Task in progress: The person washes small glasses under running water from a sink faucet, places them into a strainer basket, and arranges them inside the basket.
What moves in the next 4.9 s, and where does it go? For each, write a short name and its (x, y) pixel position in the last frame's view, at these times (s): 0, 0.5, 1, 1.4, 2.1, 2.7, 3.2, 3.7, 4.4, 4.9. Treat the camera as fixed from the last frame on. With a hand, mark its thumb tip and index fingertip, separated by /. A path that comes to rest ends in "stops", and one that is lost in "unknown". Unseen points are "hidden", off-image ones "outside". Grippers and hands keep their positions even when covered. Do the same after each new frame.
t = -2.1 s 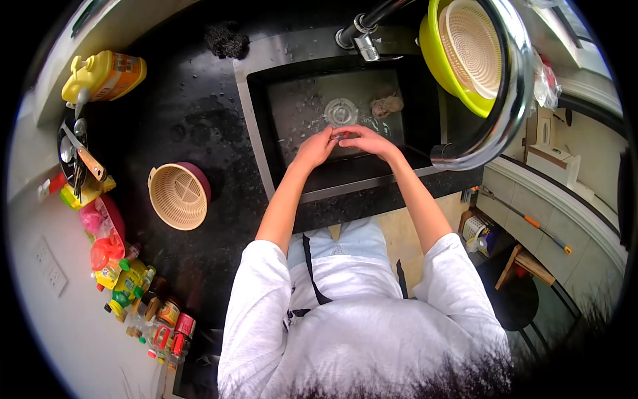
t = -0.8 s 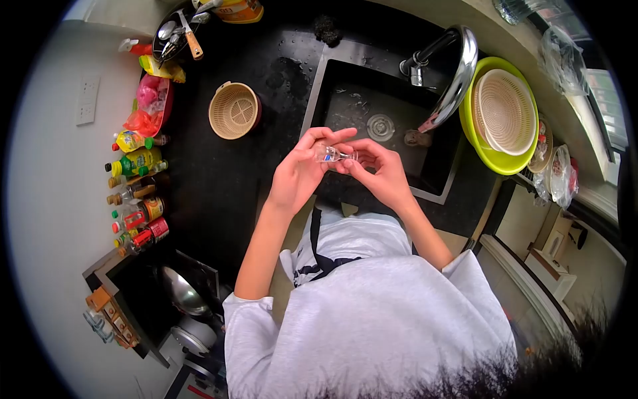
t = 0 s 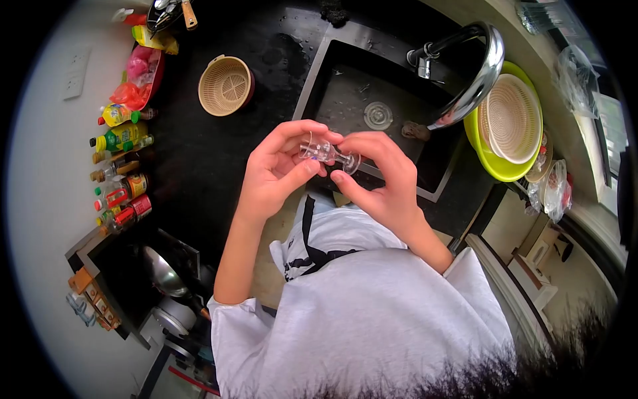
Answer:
small clear stemmed glass: (327, 154) (218, 87) (224, 85) stops
small clear stemmed glass: hidden hidden hidden (383, 117) (357, 116) (363, 127) (379, 135) (377, 132) (372, 137) (367, 136)
left hand: (315, 162)/(320, 126) (221, 91)/(218, 81) (225, 90)/(220, 72) (240, 150)/(233, 137) (278, 187)/(278, 177) (354, 131)/(355, 120) (365, 126)/(365, 120) (359, 126)/(362, 124) stops
right hand: (337, 174)/(349, 155) (388, 174)/(391, 169) (384, 161)/(386, 156) (376, 124)/(384, 114) (361, 137)/(351, 113) (359, 132)/(363, 122) (372, 137)/(377, 133) (375, 136)/(375, 132) (374, 133)/(370, 133) (369, 134)/(365, 133)

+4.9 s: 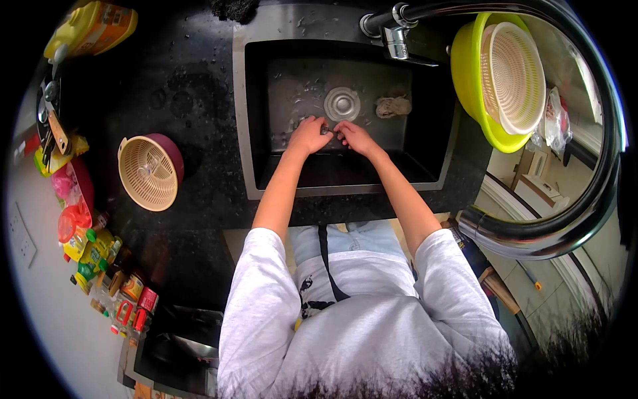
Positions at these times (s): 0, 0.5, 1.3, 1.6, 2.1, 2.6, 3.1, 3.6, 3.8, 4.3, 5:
small clear stemmed glass: (338, 133) (355, 127) (361, 132) (374, 150) (396, 139) (390, 150) (394, 151) (398, 152) (400, 152) hidden hidden
small clear stemmed glass: (325, 130) (323, 129) (350, 134) (362, 150) (334, 142) (326, 138) (315, 154) (300, 175) (294, 185) (280, 203) (289, 203)
small clear stemmed glass: hidden hidden hidden hidden hidden hidden hidden hidden (276, 198) (264, 216) (273, 216)
left hand: (327, 131)/(324, 123) (322, 136)/(323, 126) (363, 150)/(348, 132) (367, 154)/(367, 139) (339, 151)/(327, 150) (333, 148)/(325, 148) (341, 155)/(332, 155) (329, 168)/(321, 160) (294, 193)/(293, 187) (283, 212)/(284, 206) (292, 211)/(292, 208)
right hand: (339, 130)/(334, 129) (353, 130)/(359, 112) (364, 129)/(361, 134) (376, 151)/(372, 150) (389, 143)/(390, 134) (384, 158)/(384, 147) (402, 176)/(401, 164) (379, 182)/(385, 157) (389, 159)/(394, 143) (431, 50)/(422, 48) (426, 60)/(420, 59)

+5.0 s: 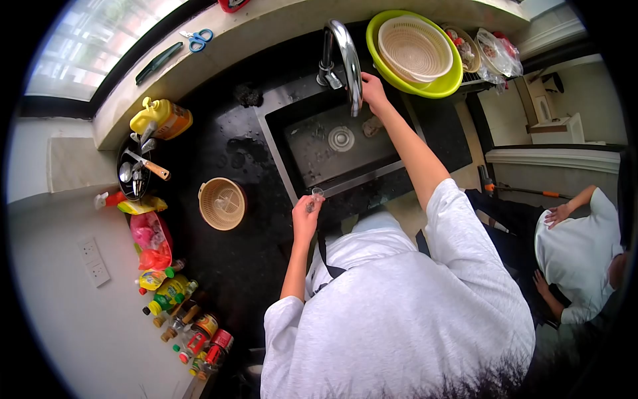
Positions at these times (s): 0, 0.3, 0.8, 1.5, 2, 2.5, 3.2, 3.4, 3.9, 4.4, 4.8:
small clear stemmed glass: hidden hidden (350, 134) (338, 139) (341, 131) (355, 142) (368, 132) (333, 174) (229, 193) stops
small clear stemmed glass: (317, 195) (316, 194) (314, 184) (310, 176) (312, 150) (305, 184) (291, 209) (282, 213) (279, 234) (281, 207) (342, 140)
small clear stemmed glass: (310, 206) (309, 206) (310, 198) (306, 189) (308, 162) (301, 197) (289, 222) (283, 226) (282, 245) (284, 221) hidden
left hand: (320, 198)/(321, 199) (319, 198)/(320, 199) (321, 189)/(324, 189) (316, 180)/(319, 180) (318, 152)/(322, 152) (310, 186)/(313, 185) (294, 211)/(298, 208) (287, 215)/(290, 211) (283, 235)/(285, 231) (288, 211)/(289, 208) (341, 143)/(341, 139)
right hand: (349, 79)/(348, 81) (350, 82)/(347, 82) (349, 126)/(348, 120) (338, 133)/(333, 135) (337, 132)/(332, 135) (351, 145)/(360, 140) (366, 147)/(365, 134) (325, 183)/(325, 171) (228, 196)/(224, 194) (273, 198)/(273, 192) (347, 138)/(347, 136)

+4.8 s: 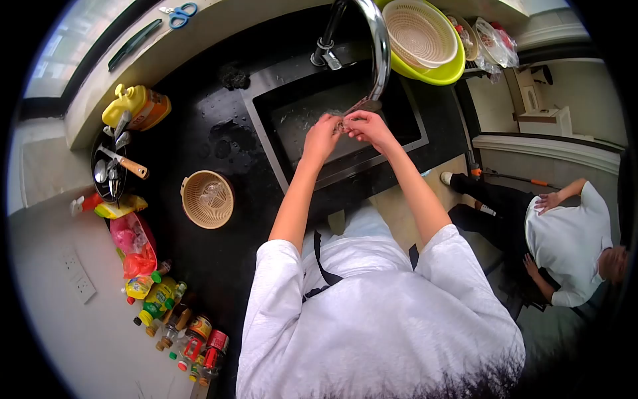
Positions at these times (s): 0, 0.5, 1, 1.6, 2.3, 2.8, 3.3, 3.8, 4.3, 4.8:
small clear stemmed glass: (340, 126) (329, 121) (333, 123) (333, 118) (291, 149) (297, 160) (194, 185) (197, 188) stops
small clear stemmed glass: hidden hidden hidden hidden hidden hidden (268, 217) (277, 218) (327, 129) (332, 117)
left hand: (340, 129)/(340, 125) (323, 122)/(321, 122) (329, 127)/(326, 125) (333, 125)/(332, 126) (285, 152)/(285, 150) (289, 167)/(287, 164) (274, 214)/(268, 212) (285, 216)/(277, 208) (334, 136)/(330, 124) (334, 122)/(335, 113)
right hand: (346, 124)/(345, 121) (329, 117)/(333, 118) (339, 116)/(335, 115) (347, 112)/(341, 116) (327, 152)/(326, 139) (299, 165)/(297, 152) (195, 189)/(188, 184) (197, 184)/(189, 184) (353, 133)/(350, 132) (334, 115)/(337, 118)

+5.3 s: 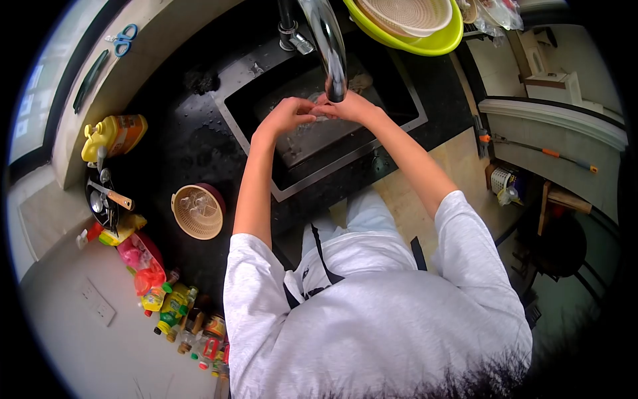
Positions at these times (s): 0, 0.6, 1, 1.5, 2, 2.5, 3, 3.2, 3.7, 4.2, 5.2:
small clear stemmed glass: (317, 112) (322, 108) (327, 110) (261, 120) (273, 171) (200, 220) (197, 226) (193, 230) hidden hidden hidden
small clear stemmed glass: hidden hidden hidden hidden hidden hidden hidden hidden hidden (311, 116) (326, 108)
small clear stemmed glass: hidden hidden hidden hidden hidden hidden hidden hidden hidden (293, 119) (317, 109)
left hand: (313, 122)/(316, 112) (324, 103)/(317, 98) (320, 113)/(325, 110) (266, 128)/(263, 126) (277, 180)/(272, 177) (272, 227)/(263, 220) (275, 226)/(272, 221) (279, 219)/(277, 213) (297, 119)/(284, 102) (297, 116)/(294, 113) (306, 95)/(315, 100)
right hand: (316, 111)/(324, 112) (336, 92)/(329, 98) (342, 106)/(333, 111) (355, 121)/(351, 121) (277, 174)/(273, 160) (206, 227)/(198, 218) (208, 229)/(197, 226) (221, 193)/(214, 185) (309, 110)/(307, 89) (306, 112)/(305, 111) (347, 91)/(338, 88)

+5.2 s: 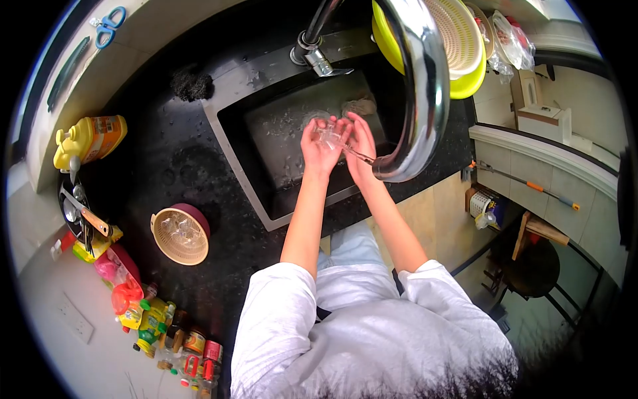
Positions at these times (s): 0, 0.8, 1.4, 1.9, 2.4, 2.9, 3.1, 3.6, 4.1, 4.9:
small clear stemmed glass: (332, 138) (336, 146) (318, 159) (315, 143) (327, 139) (334, 145) (331, 144) (335, 145) (360, 126) (162, 254)
small clear stemmed glass: (322, 137) (330, 138) (308, 160) (272, 174) (271, 160) (308, 147) (309, 143) (311, 151) (298, 182) hidden
left hand: (311, 120)/(321, 127) (321, 119)/(333, 122) (301, 138)/(304, 134) (257, 154)/(264, 156) (285, 155)/(280, 148) (319, 152)/(317, 144) (321, 146)/(318, 138) (329, 153)/(326, 138) (310, 183)/(303, 172) (302, 230)/(290, 212)
right hand: (359, 123)/(347, 116) (349, 76)/(342, 66) (309, 171)/(310, 148) (328, 140)/(315, 137) (322, 137)/(317, 134) (333, 143)/(338, 140) (332, 131)/(328, 133) (332, 153)/(334, 140) (371, 136)/(372, 127) (169, 254)/(157, 252)

